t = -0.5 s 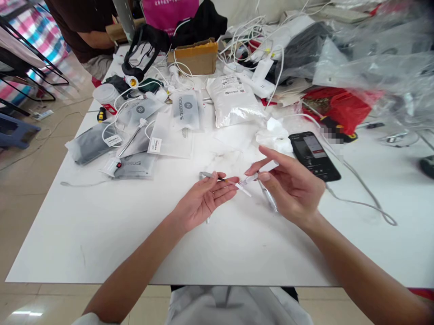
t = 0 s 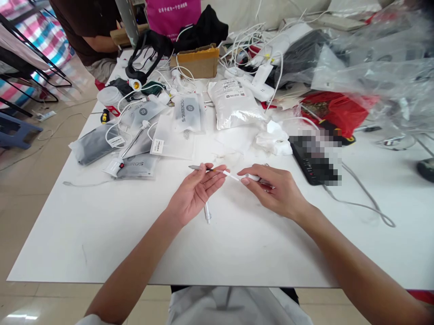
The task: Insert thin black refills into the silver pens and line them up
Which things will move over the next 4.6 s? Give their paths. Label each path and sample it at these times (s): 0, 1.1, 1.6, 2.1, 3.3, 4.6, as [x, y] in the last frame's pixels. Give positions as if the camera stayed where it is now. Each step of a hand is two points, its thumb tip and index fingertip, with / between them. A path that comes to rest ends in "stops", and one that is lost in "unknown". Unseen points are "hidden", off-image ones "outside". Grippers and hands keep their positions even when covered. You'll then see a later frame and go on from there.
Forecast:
silver and white pen: [227, 173] [222, 180] [228, 186] [229, 188] [226, 185] [230, 178]
left hand: [206, 164]/[211, 168] [229, 182]/[231, 180] [235, 189]/[236, 179] [242, 198]/[240, 173] [230, 188]/[228, 183] [223, 183]/[226, 177]
right hand: [244, 180]/[240, 178] [228, 186]/[231, 181] [234, 191]/[232, 188] [237, 193]/[230, 188] [236, 192]/[229, 185] [239, 183]/[241, 176]

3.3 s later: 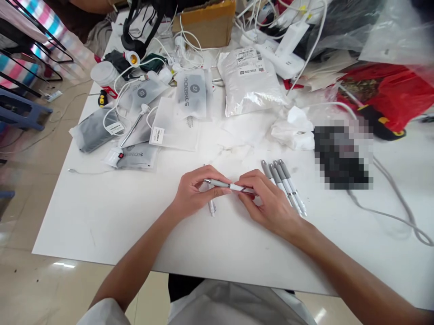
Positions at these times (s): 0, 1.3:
silver and white pen: [230, 186] [236, 178]
left hand: [234, 191]/[232, 184] [226, 182]/[230, 177]
right hand: [240, 193]/[234, 185] [245, 186]/[248, 177]

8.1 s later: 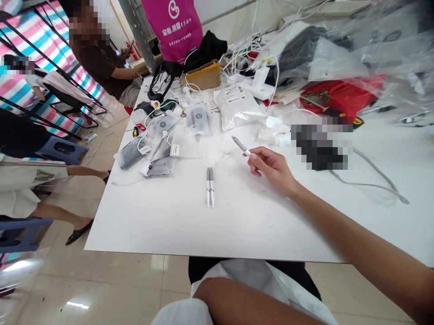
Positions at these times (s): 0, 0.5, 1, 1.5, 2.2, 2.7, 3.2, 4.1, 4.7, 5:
silver and white pen: [246, 152] [244, 152] [233, 173] [232, 173] [232, 173] [233, 172] [233, 170] [227, 166] [227, 165] [234, 171]
right hand: [251, 157]/[246, 157] [249, 159]/[246, 161] [236, 175]/[232, 178] [238, 179]/[235, 176] [237, 178]/[236, 174] [238, 177]/[239, 177] [239, 175]/[238, 171] [243, 169]/[236, 165] [242, 171]/[237, 166] [241, 176]/[238, 172]

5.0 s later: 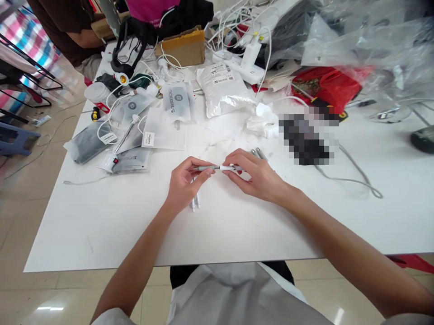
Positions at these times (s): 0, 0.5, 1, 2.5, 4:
silver and white pen: [218, 168] [229, 166] [231, 169] [235, 165] [232, 167]
left hand: [214, 170]/[212, 167] [228, 184]/[225, 183] [229, 185]/[223, 178] [224, 182]/[228, 174] [228, 189]/[228, 181]
right hand: [226, 174]/[224, 168] [228, 173]/[230, 151] [225, 181]/[231, 161] [229, 172]/[234, 162] [231, 172]/[233, 165]

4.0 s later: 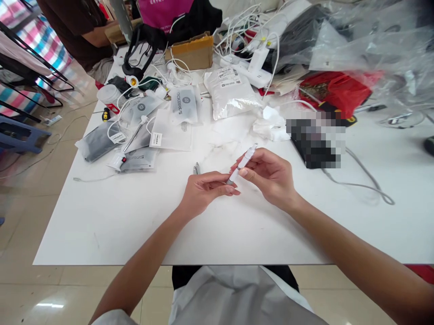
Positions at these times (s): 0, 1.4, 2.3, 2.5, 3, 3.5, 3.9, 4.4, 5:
silver and white pen: [239, 168] [284, 156] [203, 193] [206, 190] stops
silver and white pen: hidden [267, 174] [267, 174] [267, 174] [267, 174] [270, 165] [227, 154] [220, 159] [226, 161]
left hand: [236, 190]/[236, 181] [189, 151]/[193, 157] [207, 166]/[211, 154] [207, 167]/[212, 156] [204, 165]/[210, 156] [196, 157]/[200, 151] [215, 145]/[217, 126] [220, 152]/[216, 146] [212, 146]/[220, 144]
right hand: [239, 172]/[242, 165] [323, 120]/[307, 153] [203, 208]/[196, 185] [217, 202]/[211, 183] [263, 176]/[267, 173] [269, 168]/[271, 163] [233, 155]/[231, 152] [223, 164]/[220, 163] [225, 165]/[222, 163]

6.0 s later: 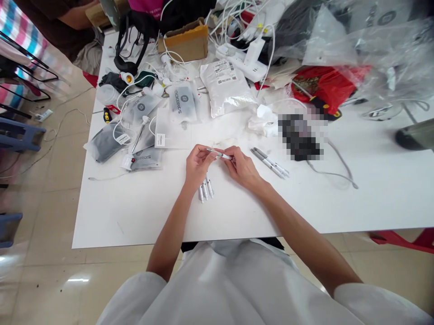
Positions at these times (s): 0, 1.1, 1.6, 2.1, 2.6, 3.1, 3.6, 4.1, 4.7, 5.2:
silver and white pen: [220, 154] [220, 153] [226, 151] [215, 148] [217, 150] [217, 152] [219, 155] [230, 153] [211, 138] [215, 134]
left hand: [218, 153]/[213, 153] [215, 150]/[214, 154] [191, 140]/[196, 145] [203, 144]/[204, 144] [204, 145]/[205, 144] [208, 146]/[207, 146] [222, 155]/[218, 152] [222, 162]/[221, 159] [209, 153]/[218, 150] [208, 152]/[219, 151]
right hand: [224, 160]/[223, 157] [225, 158]/[225, 157] [228, 155]/[227, 152] [227, 156]/[226, 154] [226, 155]/[225, 155] [225, 158]/[223, 157] [224, 160]/[224, 156] [221, 160]/[224, 147] [197, 143]/[196, 124] [201, 142]/[199, 120]

